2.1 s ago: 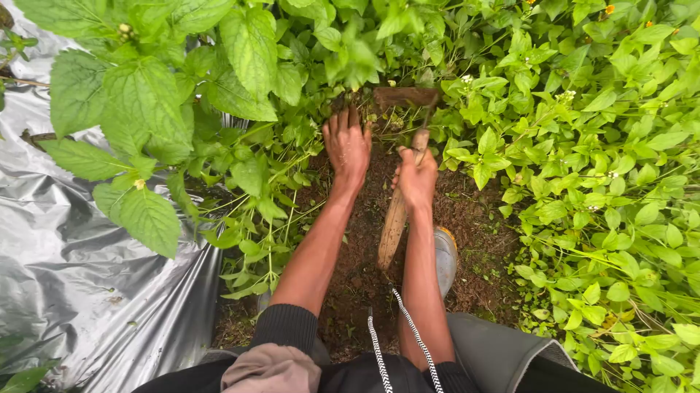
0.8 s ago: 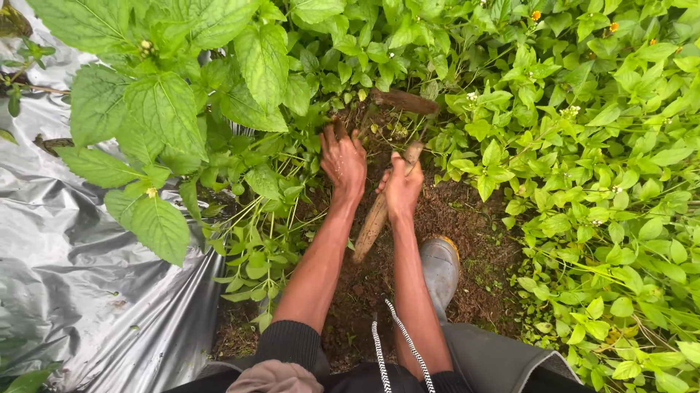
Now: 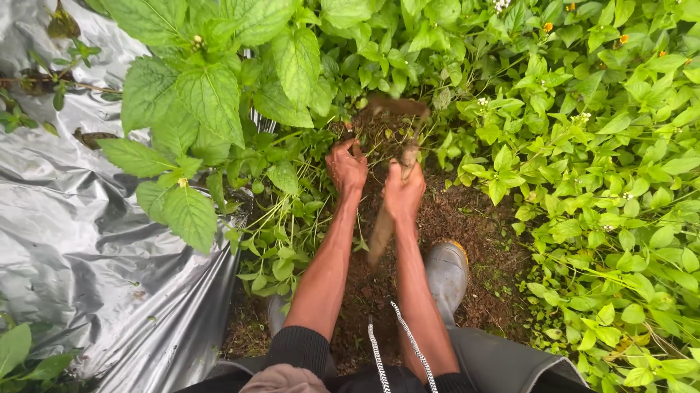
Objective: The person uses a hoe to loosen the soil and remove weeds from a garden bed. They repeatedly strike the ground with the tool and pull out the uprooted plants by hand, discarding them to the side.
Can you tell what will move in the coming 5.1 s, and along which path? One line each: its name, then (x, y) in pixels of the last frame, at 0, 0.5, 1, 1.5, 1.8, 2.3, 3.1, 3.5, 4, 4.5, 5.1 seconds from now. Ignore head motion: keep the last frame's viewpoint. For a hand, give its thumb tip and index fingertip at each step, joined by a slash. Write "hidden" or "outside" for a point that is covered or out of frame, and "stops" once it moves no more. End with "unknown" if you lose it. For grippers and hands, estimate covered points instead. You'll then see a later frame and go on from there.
small hoe with wooden handle: (401, 175) (408, 178) (406, 182) (397, 187) (404, 179) (391, 185) (392, 193) (401, 187) (432, 175) (417, 184) (417, 195)
left hand: (356, 148)/(360, 146) (354, 152)/(360, 148) (352, 154)/(358, 151) (351, 158)/(358, 156) (347, 157)/(353, 154) (343, 162)/(350, 160) (342, 208)/(345, 215) (358, 214)/(344, 201) (395, 154)/(399, 138) (368, 146)/(369, 141) (368, 144)/(368, 150)
right hand: (397, 165)/(396, 166) (404, 168)/(401, 164) (400, 173)/(398, 168) (393, 178)/(390, 176) (395, 174)/(393, 171) (383, 177)/(382, 180) (385, 181)/(383, 183) (394, 174)/(395, 181) (425, 161)/(422, 166) (408, 168)/(408, 176) (410, 186)/(408, 190)

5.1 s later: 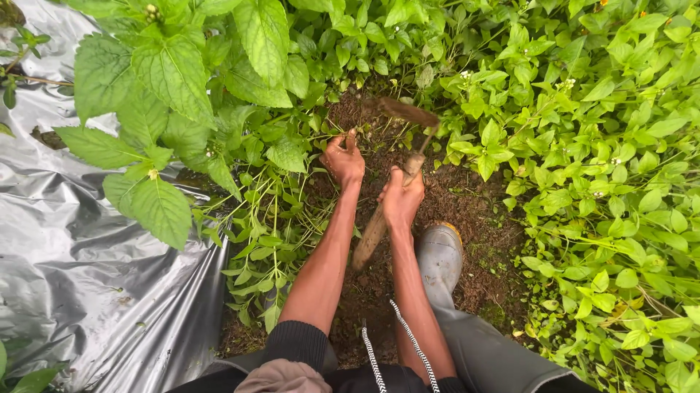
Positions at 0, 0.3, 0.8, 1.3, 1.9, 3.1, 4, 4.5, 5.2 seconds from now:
small hoe with wooden handle: (405, 177) (401, 180) (396, 183) (401, 176) (393, 170) (367, 175) (357, 184) (364, 178) (370, 181)
left hand: (352, 130)/(353, 136) (346, 134)/(348, 143) (337, 134)/(337, 142) (348, 184)/(339, 193) (315, 130)/(329, 133) (324, 165)/(307, 157) (318, 150)/(323, 144) (312, 153)/(314, 150) (313, 163)/(316, 157)
right hand: (396, 169)/(395, 173) (391, 175)/(392, 172) (385, 175)/(384, 182) (395, 157)/(397, 165) (385, 152)/(384, 161) (359, 154)/(360, 160) (346, 173)/(348, 170) (358, 171)/(356, 168) (359, 166)/(360, 165)

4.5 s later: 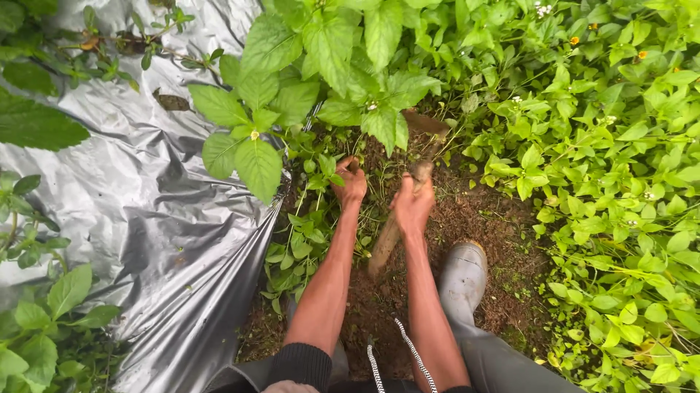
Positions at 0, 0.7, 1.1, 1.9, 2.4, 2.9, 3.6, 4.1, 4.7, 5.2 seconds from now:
small hoe with wooden handle: (411, 186) (415, 191) (418, 192) (396, 215) (398, 198) (426, 198) (434, 176) (434, 183) (426, 180) (408, 168)
left hand: (357, 161)/(358, 159) (362, 167)/(365, 163) (369, 178)/(371, 174) (363, 191)/(359, 180) (366, 219)/(360, 206) (375, 188)/(372, 164) (350, 104)/(367, 71) (334, 163)/(323, 146) (353, 164)/(345, 169) (348, 174)/(341, 173)
right hand: (408, 178)/(405, 175) (407, 175)/(406, 175) (412, 176)/(408, 178) (393, 191)/(388, 204) (391, 166)/(389, 182) (419, 180)/(416, 193) (432, 158)/(428, 168) (428, 164)/(424, 177) (422, 159)/(419, 173) (401, 154)/(396, 160)

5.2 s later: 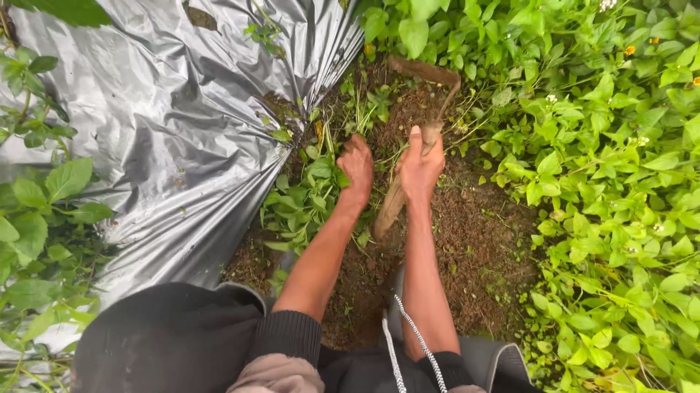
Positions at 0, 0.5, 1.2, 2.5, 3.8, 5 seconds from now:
small hoe with wooden handle: (421, 147) (399, 163) (416, 149) (407, 151) (415, 150) (423, 152)
left hand: (361, 145)/(354, 142) (366, 129)/(357, 135) (365, 143)/(352, 145) (368, 146)/(363, 137) (378, 145)/(374, 156) (376, 148)/(375, 155)
right hand: (418, 132)/(411, 137) (392, 136)/(390, 147) (412, 131)/(411, 132) (400, 137)/(401, 145) (412, 136)/(406, 140) (416, 141)/(414, 148)

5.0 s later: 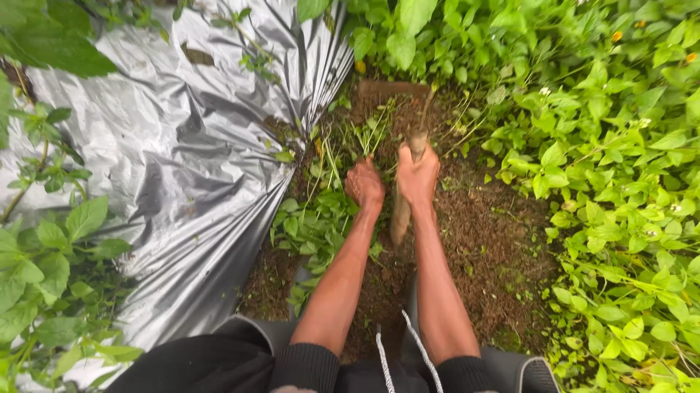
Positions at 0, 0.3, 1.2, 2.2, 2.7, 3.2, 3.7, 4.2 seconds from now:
small hoe with wooden handle: (412, 159) (413, 157) (431, 157) (441, 171) (438, 185) (415, 221) (427, 200) (432, 203)
bunch of leafy green weeds: (320, 216) (320, 216) (320, 216) (320, 216) (320, 216) (354, 200) (343, 205) (340, 224)
left hand: (368, 161)/(367, 167) (384, 166)/(382, 176) (381, 164)/(381, 175) (383, 178)/(369, 172) (384, 204)/(380, 162) (396, 196)/(384, 166) (370, 192)/(367, 186) (378, 196)/(367, 186)
right hand: (405, 150)/(404, 157) (405, 147)/(401, 151) (423, 142)/(426, 144) (441, 145)/(435, 154) (437, 159)/(431, 168) (416, 199)/(410, 212) (432, 176)/(422, 189) (428, 172)/(429, 185)

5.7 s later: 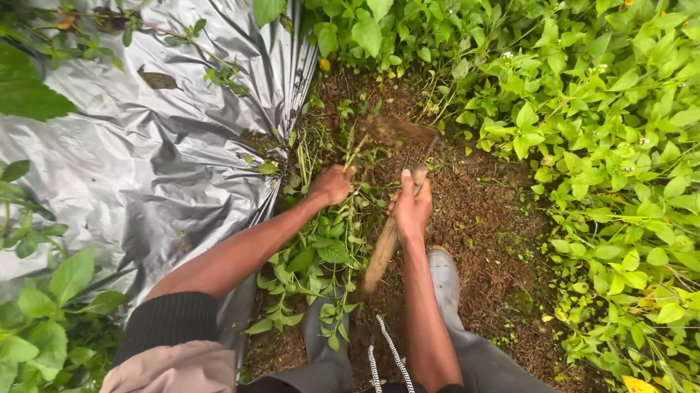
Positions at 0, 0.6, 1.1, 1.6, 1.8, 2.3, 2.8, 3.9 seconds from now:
small hoe with wooden handle: (406, 196) (412, 193) (409, 179) (390, 154) (397, 144) (382, 172) (397, 191) (393, 168)
left hand: (356, 173)/(349, 188) (348, 184)/(343, 202) (379, 135)/(390, 125) (352, 123)/(353, 135) (348, 124)/(354, 133) (341, 163)/(345, 158) (343, 127)/(342, 121) (351, 182)/(347, 169)
right hand: (408, 173)/(403, 182) (418, 168)/(410, 175) (415, 154)/(409, 163) (388, 134)/(385, 144) (398, 128)/(392, 135) (379, 148)/(376, 159) (393, 168)/(390, 178) (384, 147)/(383, 155)

